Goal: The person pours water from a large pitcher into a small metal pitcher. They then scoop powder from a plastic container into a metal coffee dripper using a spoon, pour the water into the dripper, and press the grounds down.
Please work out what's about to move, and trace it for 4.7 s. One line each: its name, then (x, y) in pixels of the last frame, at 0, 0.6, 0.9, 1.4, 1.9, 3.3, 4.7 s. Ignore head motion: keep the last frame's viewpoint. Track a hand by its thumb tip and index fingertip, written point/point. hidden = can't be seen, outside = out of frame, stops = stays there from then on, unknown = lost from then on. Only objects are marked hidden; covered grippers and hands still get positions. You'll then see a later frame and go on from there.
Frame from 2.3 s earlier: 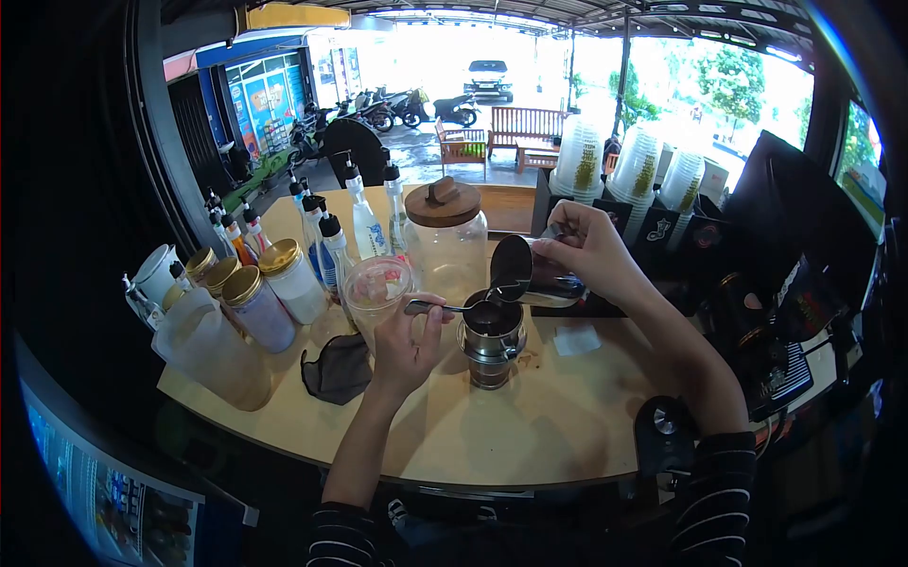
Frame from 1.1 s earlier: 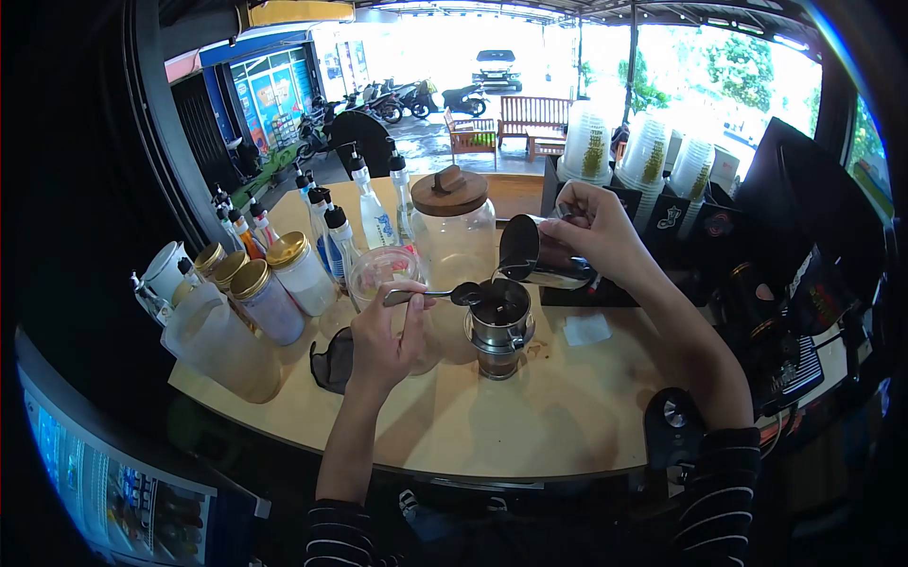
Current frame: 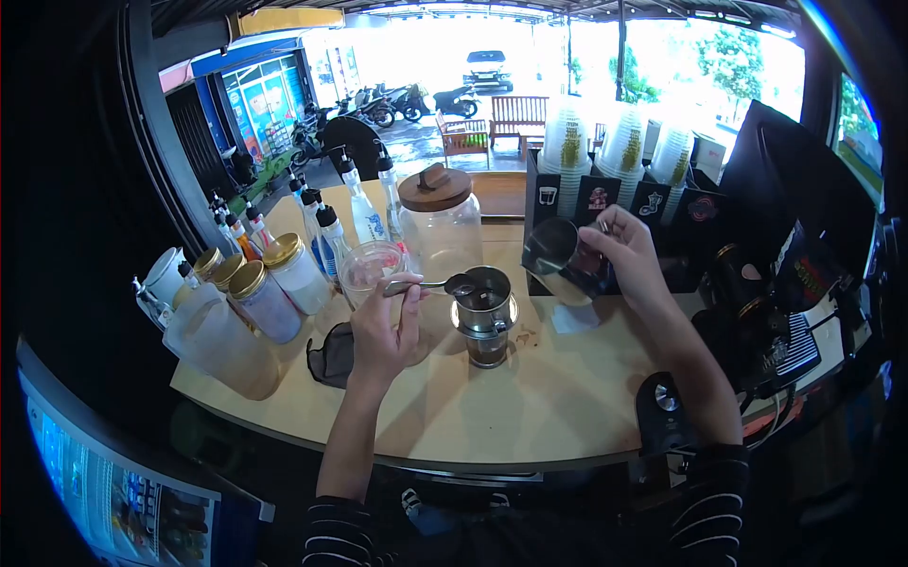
small metal pitcher: (563, 262) (569, 352) (571, 356) (564, 367) stops
metal spoon: (433, 286) (451, 283) (459, 279) (491, 302) (496, 309) (492, 295) (502, 306)
left hand: (413, 288)/(414, 278) (442, 287)/(442, 276) (453, 284)/(453, 275) (492, 314)/(496, 299) (494, 330)/(465, 273) (493, 329)/(469, 282) (501, 326)/(480, 252)
right hand: (582, 232)/(597, 238) (596, 332)/(603, 339) (599, 340)/(603, 342) (508, 319)/(493, 282) (508, 316)/(503, 301) (515, 315)/(497, 299) (519, 323)/(510, 302)

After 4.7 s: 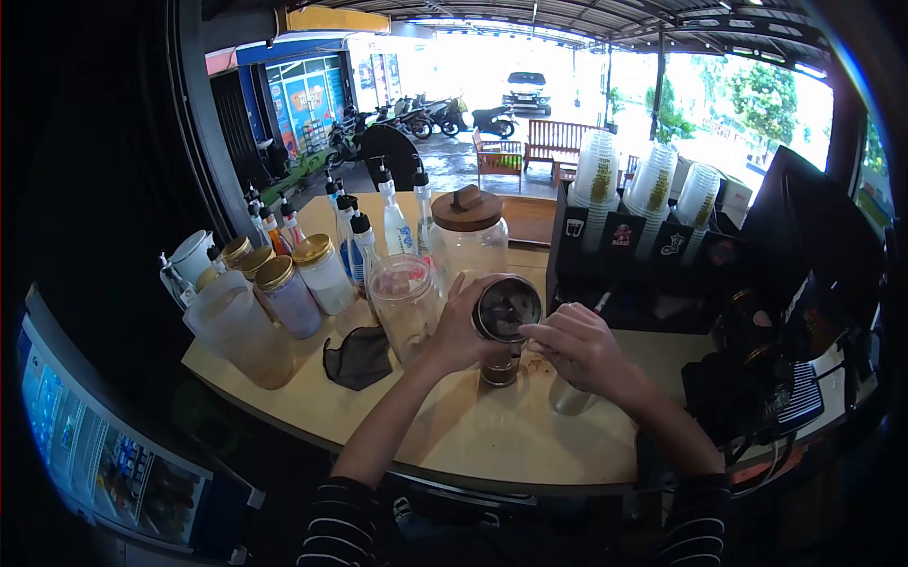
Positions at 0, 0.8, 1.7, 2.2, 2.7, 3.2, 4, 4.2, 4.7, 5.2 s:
small metal pitcher: (570, 395) (570, 395) (570, 395) (570, 395) (570, 395) (570, 395) (581, 389) (581, 386) (568, 285) (536, 253)
metal spoon: (519, 330) (503, 335) (519, 326) (525, 305) (609, 286) (560, 367) stops
left hand: (516, 349)/(504, 277) (522, 338)/(498, 271) (518, 337)/(497, 273) (505, 338)/(501, 273) (510, 332)/(494, 266) (507, 322)/(490, 269) (505, 327)/(491, 274) (505, 327)/(491, 274) (507, 330)/(497, 279) (515, 326)/(505, 279)
right hand: (533, 348)/(527, 327) (527, 356)/(521, 342) (537, 329)/(537, 321) (538, 309)/(535, 302) (648, 285)/(639, 284) (602, 359)/(596, 358) (611, 381)/(608, 394) (616, 373)/(614, 385) (609, 266)/(621, 283) (563, 233)/(584, 243)

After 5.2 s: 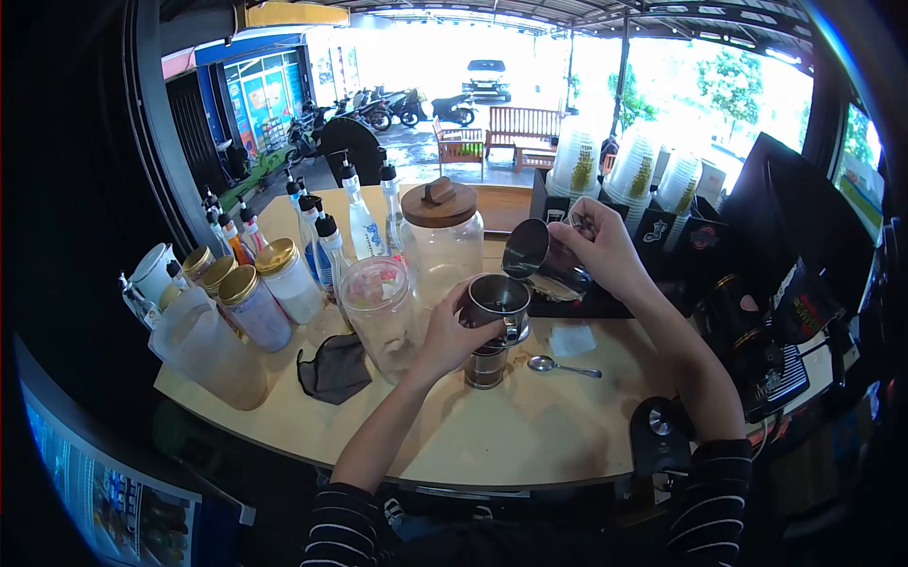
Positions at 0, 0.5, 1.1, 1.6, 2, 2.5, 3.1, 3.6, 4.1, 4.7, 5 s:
small metal pitcher: (545, 261) (540, 262) (549, 264) (556, 267) (549, 267) (551, 268) (558, 271) (568, 268) (585, 303) (580, 388) (570, 388)
metal coffee dripper: (497, 309) (497, 312) (493, 311) (492, 313) (496, 316) (491, 311) (496, 309) (490, 309) (479, 301) (479, 288) (481, 289)
left hand: (502, 328)/(487, 278) (505, 331)/(490, 280) (505, 335)/(487, 280) (506, 340)/(484, 284) (509, 343)/(481, 286) (507, 339)/(478, 282) (508, 339)/(482, 274) (501, 340)/(478, 275) (489, 330)/(466, 271) (490, 314)/(461, 257) (491, 312)/(463, 259)
right hand: (552, 227)/(575, 237) (537, 230)/(557, 231) (544, 232)/(565, 232) (550, 233)/(571, 232) (534, 230)/(557, 227) (537, 230)/(556, 227) (540, 233)/(562, 230) (550, 232)/(573, 231) (587, 267)/(606, 276) (600, 361)/(608, 370) (595, 366)/(601, 377)

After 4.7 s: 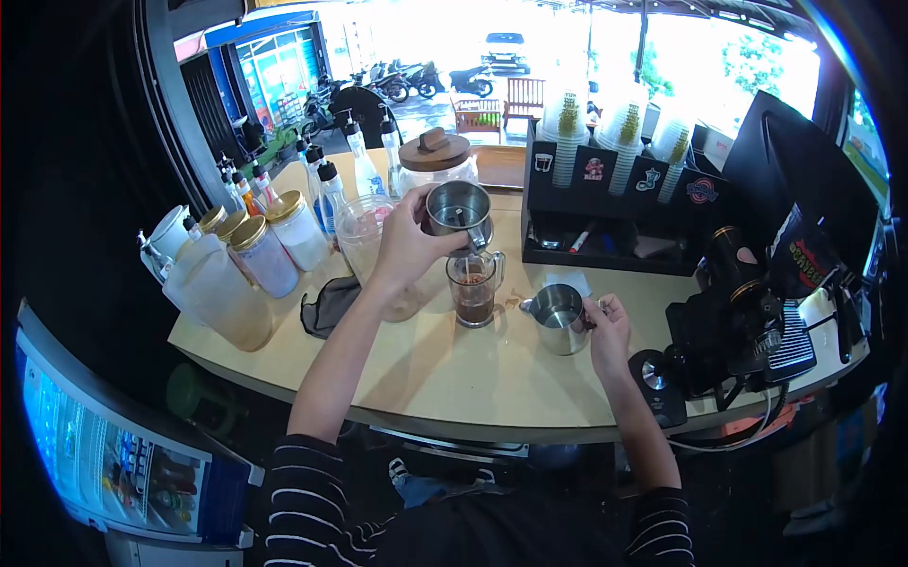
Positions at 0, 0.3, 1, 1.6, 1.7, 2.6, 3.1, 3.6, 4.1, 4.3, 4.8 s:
metal coffee dripper: (458, 215) (461, 218) (473, 250) (470, 254) (465, 248) stops
clear plastic jar: (369, 244) (369, 244) (369, 244) (369, 244) (369, 244) (376, 273) (376, 291) (374, 292) (374, 289) (374, 286) (368, 270)
left hand: (468, 239)/(443, 189) (470, 239)/(446, 192) (477, 269)/(456, 223) (475, 274)/(446, 219) (470, 276)/(436, 220) (384, 310)/(364, 252) (380, 321)/(364, 259) (380, 321)/(365, 259) (382, 319)/(365, 259) (382, 319)/(365, 259) (379, 310)/(355, 252)
right hand: (586, 299)/(594, 310) (582, 306)/(588, 317) (582, 314)/(584, 327) (583, 315)/(583, 326) (585, 314)/(584, 321) (361, 273)/(354, 264) (379, 309)/(378, 294) (380, 303)/(378, 290) (400, 309)/(395, 293) (394, 307)/(389, 297) (359, 282)/(367, 280)

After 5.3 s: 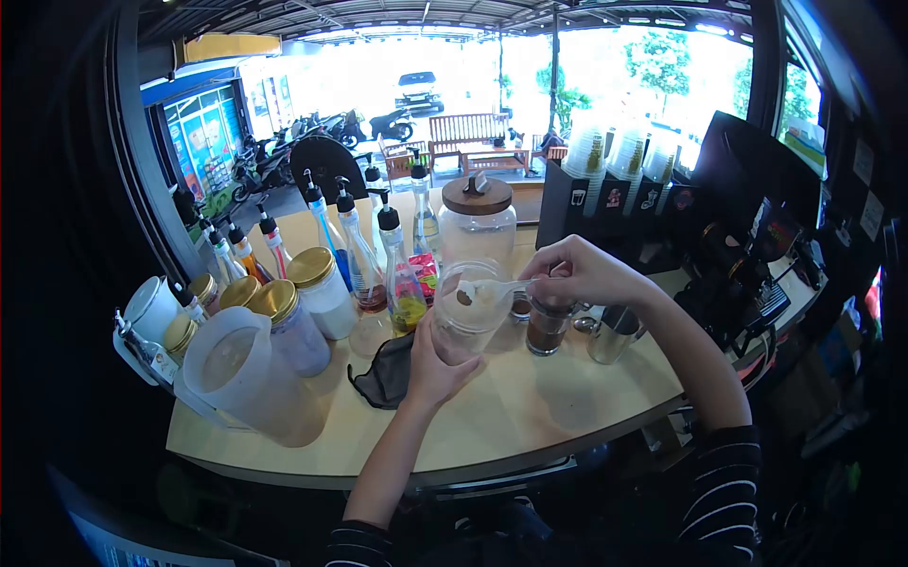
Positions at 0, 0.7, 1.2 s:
white plastic spoon: (504, 288) (614, 252) (607, 254)
right hand: (533, 293)/(524, 287) (633, 258)/(622, 246) (626, 263)/(616, 250)

